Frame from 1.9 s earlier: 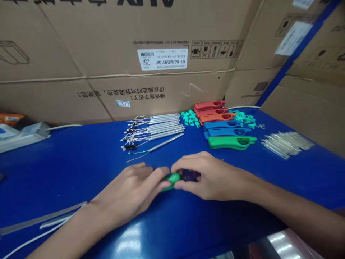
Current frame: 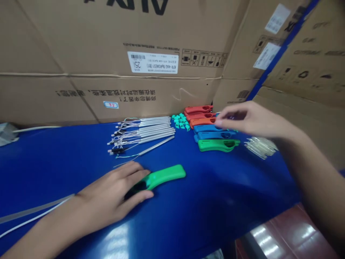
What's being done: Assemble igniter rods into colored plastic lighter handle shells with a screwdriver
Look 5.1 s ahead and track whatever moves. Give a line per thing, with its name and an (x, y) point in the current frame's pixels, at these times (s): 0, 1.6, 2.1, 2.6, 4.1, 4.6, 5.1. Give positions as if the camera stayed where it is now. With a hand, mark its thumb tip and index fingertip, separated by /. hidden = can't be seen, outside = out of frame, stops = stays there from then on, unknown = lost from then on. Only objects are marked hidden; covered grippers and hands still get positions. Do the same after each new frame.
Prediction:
purple-handled screwdriver: hidden hidden hidden (264, 174) hidden (187, 189) (182, 181)
slotted green shell half: (161, 179) hidden hidden (255, 176) (175, 203) (177, 207) (169, 195)
plain green shell half: (161, 176) hidden hidden (261, 173) (181, 176) (172, 174) (172, 174)
metal igniter rod with wires: hidden hidden hidden (212, 150) (128, 188) (104, 187) (87, 192)
clear plastic gas tube: hidden hidden hidden hidden (188, 199) (188, 200) (180, 186)
teal plastic trigger: hidden hidden hidden hidden (162, 199) (164, 202) (159, 192)

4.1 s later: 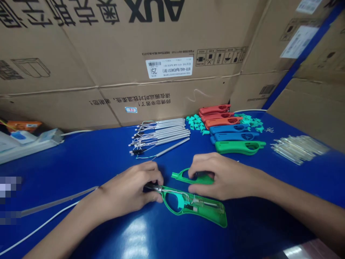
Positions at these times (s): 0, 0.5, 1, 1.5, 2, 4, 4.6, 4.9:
purple-handled screwdriver: hidden (206, 193) (200, 184) (196, 186) (198, 182) hidden (203, 175) (204, 179)
slotted green shell half: (194, 206) (196, 211) (188, 197) (185, 194) (184, 193) (189, 197) stops
metal igniter rod with wires: (148, 187) (129, 184) (115, 188) (128, 179) (123, 180) (167, 173) (141, 176) (122, 184)
clear plastic gas tube: (208, 204) (207, 205) (199, 189) (196, 191) (196, 188) (198, 176) (188, 176) (187, 177)
teal plastic trigger: (180, 200) (183, 204) (177, 193) (177, 189) (178, 188) hidden hidden hidden
left hand: (162, 194)/(160, 190) (182, 208)/(179, 198) (173, 189)/(172, 193) (168, 181)/(168, 187) (172, 186)/(170, 187) (169, 179)/(173, 173) (168, 177)/(168, 180) (171, 183)/(177, 182)
right hand: (191, 189)/(191, 181) (207, 212)/(211, 206) (194, 193)/(194, 191) (193, 197)/(197, 195) (196, 192)/(195, 190) (254, 112)/(256, 116) (191, 181)/(188, 176) (191, 181)/(184, 179)

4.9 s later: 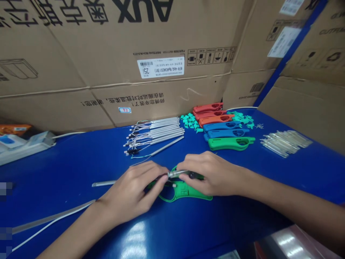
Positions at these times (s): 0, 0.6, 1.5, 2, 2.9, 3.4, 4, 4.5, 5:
purple-handled screwdriver: (196, 175) (204, 180) (273, 153) (306, 140) (277, 150) (245, 143) (237, 158) (197, 169) (203, 168)
slotted green shell half: (185, 192) (185, 192) (185, 192) (185, 192) (185, 192) (185, 192) (185, 192) (185, 192) (176, 191)
metal igniter rod with wires: (116, 183) (124, 186) (129, 177) (132, 176) (125, 178) (122, 178) (117, 180) (125, 169) (112, 169)
clear plastic gas tube: (181, 173) (188, 183) outside (288, 153) hidden hidden hidden (285, 156) (285, 156)
green lighter handle shell: (231, 143) (231, 143) (231, 143) (231, 143) (255, 150) (229, 143) stops
left hand: (165, 180)/(171, 178) (169, 189)/(166, 199) (166, 183)/(171, 184) (168, 184)/(173, 180) (166, 184)/(172, 183) (165, 182)/(170, 183) (151, 193)/(166, 178) (146, 166)/(154, 165) (153, 192)/(154, 176)
right hand: (184, 177)/(178, 175) (194, 189)/(203, 191) (339, 92)/(326, 100) (282, 144)/(285, 145) (258, 157)/(255, 148) (233, 147)/(230, 138) (217, 165)/(215, 157) (186, 177)/(185, 169) (199, 174)/(203, 173)

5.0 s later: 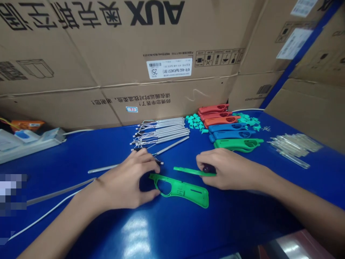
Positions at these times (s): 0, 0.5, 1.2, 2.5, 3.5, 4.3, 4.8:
purple-handled screwdriver: (209, 168) (204, 185) (215, 182) (229, 198) (309, 192) (269, 173) (201, 158)
slotted green shell half: (182, 190) (186, 191) (192, 193) (196, 192) (257, 157) (247, 160) (247, 160)
plain green shell half: (197, 172) (186, 184) (192, 188) (197, 188) (258, 154) (247, 158) (247, 158)
left hand: (160, 190)/(160, 175) (168, 191)/(169, 176) (165, 186)/(167, 185) (166, 178)/(170, 178) (244, 170)/(240, 157) (218, 163)/(208, 163) (135, 168)/(132, 170)
right hand: (205, 174)/(209, 173) (190, 211)/(190, 184) (208, 200)/(211, 188) (214, 206)/(214, 194) (278, 155)/(278, 160) (252, 174)/(257, 182) (192, 163)/(198, 169)

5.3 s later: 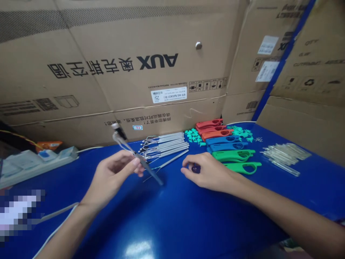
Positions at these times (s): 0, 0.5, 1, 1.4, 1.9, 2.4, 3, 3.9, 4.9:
purple-handled screwdriver: (196, 168) (191, 177) (194, 174) (195, 173) (196, 173) (197, 173) (196, 173) stops
metal igniter rod with wires: (143, 162) (170, 173) (171, 172) (169, 170) (169, 171) (169, 174) stops
left hand: (141, 161)/(140, 161) (164, 176)/(163, 172) (159, 173)/(158, 172) (154, 170)/(153, 169) (155, 172)/(155, 171) (154, 178)/(158, 175) (154, 178)/(155, 175) (159, 182)/(158, 176) (159, 179)/(159, 174)
right hand: (184, 170)/(183, 171) (184, 175)/(182, 178) (189, 173)/(188, 176) (191, 172)/(188, 174) (191, 172)/(188, 174) (192, 173)/(189, 175) (192, 173)/(190, 175) (191, 173)/(187, 176) (189, 174)/(186, 177)

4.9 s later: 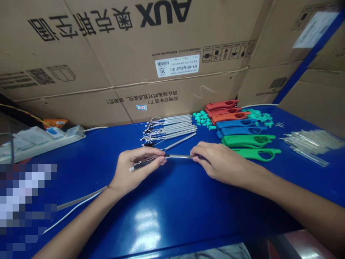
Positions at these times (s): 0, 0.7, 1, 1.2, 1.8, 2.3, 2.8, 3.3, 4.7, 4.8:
purple-handled screwdriver: (202, 158) (200, 160) (198, 161) (199, 165) (198, 164) (198, 164) (199, 167) (199, 169) stops
metal igniter rod with wires: (175, 156) (174, 158) (173, 158) (173, 159) (172, 161) (172, 162) (175, 166) (176, 169) stops
left hand: (164, 160)/(164, 156) (165, 160)/(163, 156) (164, 159)/(162, 156) (163, 159)/(162, 156) (164, 164)/(163, 160) (164, 165)/(162, 162) (167, 161)/(163, 157) (167, 163)/(162, 157) (165, 165)/(160, 160) (166, 167)/(161, 160)
right hand: (196, 157)/(192, 160) (195, 159)/(189, 160) (194, 162)/(187, 163) (191, 169)/(186, 164) (192, 167)/(188, 167) (192, 166)/(186, 167) (185, 180)/(183, 181) (185, 181)/(184, 182) (188, 184)/(186, 184) (188, 184)/(186, 184)

